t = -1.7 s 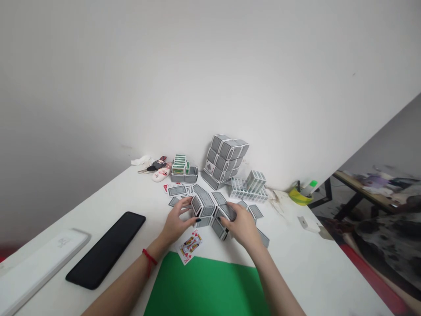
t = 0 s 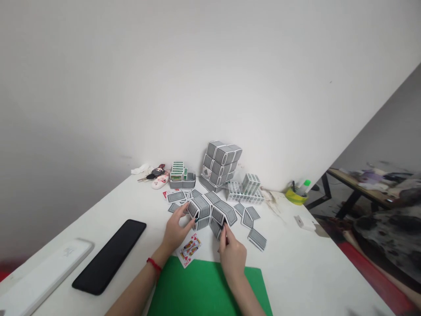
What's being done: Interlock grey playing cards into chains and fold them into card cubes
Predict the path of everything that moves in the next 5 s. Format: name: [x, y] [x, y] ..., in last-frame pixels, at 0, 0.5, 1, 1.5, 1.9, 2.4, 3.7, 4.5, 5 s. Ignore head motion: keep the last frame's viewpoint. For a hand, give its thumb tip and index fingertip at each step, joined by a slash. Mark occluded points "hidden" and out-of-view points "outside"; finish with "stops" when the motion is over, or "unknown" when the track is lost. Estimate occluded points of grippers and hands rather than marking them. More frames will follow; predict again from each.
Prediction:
left hand: [192, 219]/[189, 204] [194, 219]/[191, 203] [193, 222]/[189, 206] [193, 223]/[191, 206] [193, 222]/[191, 206] [194, 223]/[190, 207] [196, 222]/[197, 220] [207, 212]/[207, 192] [209, 203]/[204, 189]
right hand: [226, 232]/[225, 226] [225, 232]/[223, 227] [226, 234]/[225, 230] [227, 236]/[225, 233] [228, 237]/[225, 231] [228, 236]/[226, 230] [227, 235]/[224, 231] [222, 217]/[232, 199] [226, 212]/[234, 195]

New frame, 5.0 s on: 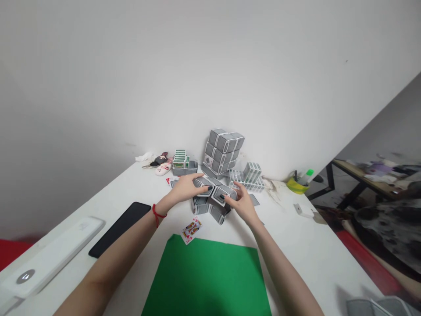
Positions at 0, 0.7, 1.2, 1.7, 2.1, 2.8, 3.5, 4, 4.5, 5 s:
left hand: [209, 188]/[205, 176] [209, 185]/[206, 168] [206, 191]/[208, 172] [207, 194]/[211, 180] [203, 201]/[210, 180] [210, 195]/[209, 176] [206, 197]/[208, 182] [209, 199]/[208, 180] stops
right hand: [225, 197]/[233, 182] [229, 194]/[240, 179] [227, 197]/[235, 179] [227, 199]/[234, 181] [223, 206]/[233, 184] [226, 202]/[235, 184] [224, 209]/[229, 187] [226, 209]/[231, 188] stops

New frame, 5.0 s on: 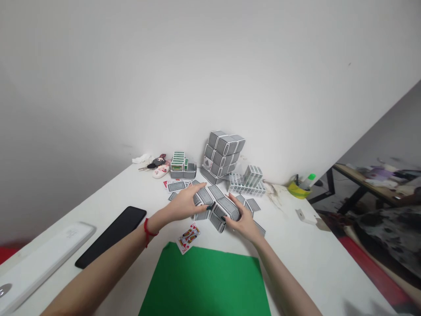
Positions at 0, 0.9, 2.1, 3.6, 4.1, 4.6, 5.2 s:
left hand: [208, 207]/[207, 186] [205, 207]/[205, 185] [206, 206]/[206, 186] [206, 207]/[207, 186] [205, 208]/[207, 187] [205, 206]/[206, 189] [195, 211]/[207, 192]
right hand: [226, 218]/[230, 194] [224, 219]/[229, 195] [222, 217]/[223, 201] [224, 219]/[223, 205] stops

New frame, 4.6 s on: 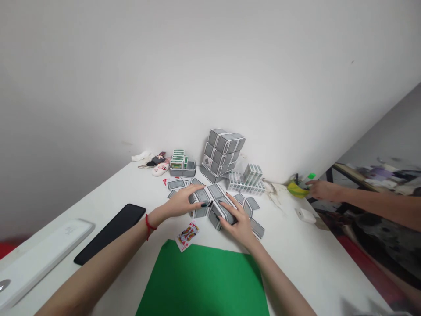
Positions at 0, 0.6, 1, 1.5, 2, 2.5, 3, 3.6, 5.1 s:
left hand: [204, 204]/[206, 187] [195, 209]/[206, 190] [195, 213]/[206, 189] [190, 207]/[205, 193] [191, 205]/[204, 195] [192, 203]/[203, 195] [195, 208]/[204, 195] [201, 209]/[209, 196] [203, 217]/[210, 206]
right hand: [222, 218]/[221, 203] [221, 219]/[220, 204] [221, 218]/[220, 203] [220, 219]/[220, 203] [220, 218]/[220, 203] [220, 217]/[220, 202] [220, 218]/[219, 203] [220, 218]/[218, 204] [227, 217]/[240, 193]

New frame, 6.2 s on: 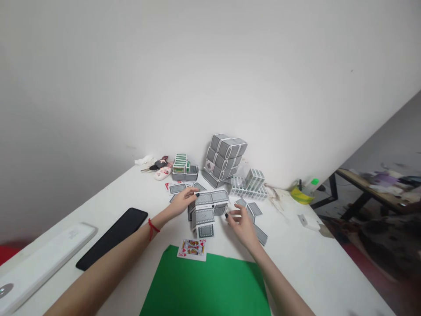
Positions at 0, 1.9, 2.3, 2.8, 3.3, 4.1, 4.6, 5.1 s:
interlocked grey playing-card structure: [208, 207] [207, 207] [211, 204] [211, 203] [210, 203] [213, 200] stops
king of hearts card: [192, 249] [191, 261] stops
grey-backed playing card: [206, 231] [192, 233] [198, 234] stops
right hand: [228, 216]/[233, 207] [226, 213]/[237, 198] [229, 213]/[234, 198] [224, 216]/[226, 203] [225, 208]/[229, 196] [220, 225]/[222, 222] [221, 223]/[220, 221] [224, 221]/[220, 221]

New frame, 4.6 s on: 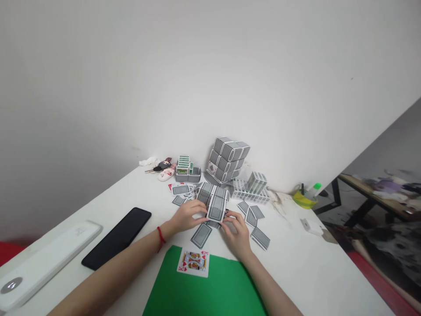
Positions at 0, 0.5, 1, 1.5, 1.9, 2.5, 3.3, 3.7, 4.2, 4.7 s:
left hand: [207, 220]/[208, 216] [208, 218]/[207, 216] [208, 215]/[206, 216] [207, 212]/[207, 213] stops
right hand: [224, 224]/[223, 222] [226, 223]/[223, 222] [227, 221]/[223, 221] [227, 222]/[224, 221] [222, 218]/[222, 201] [224, 213]/[222, 199] stops

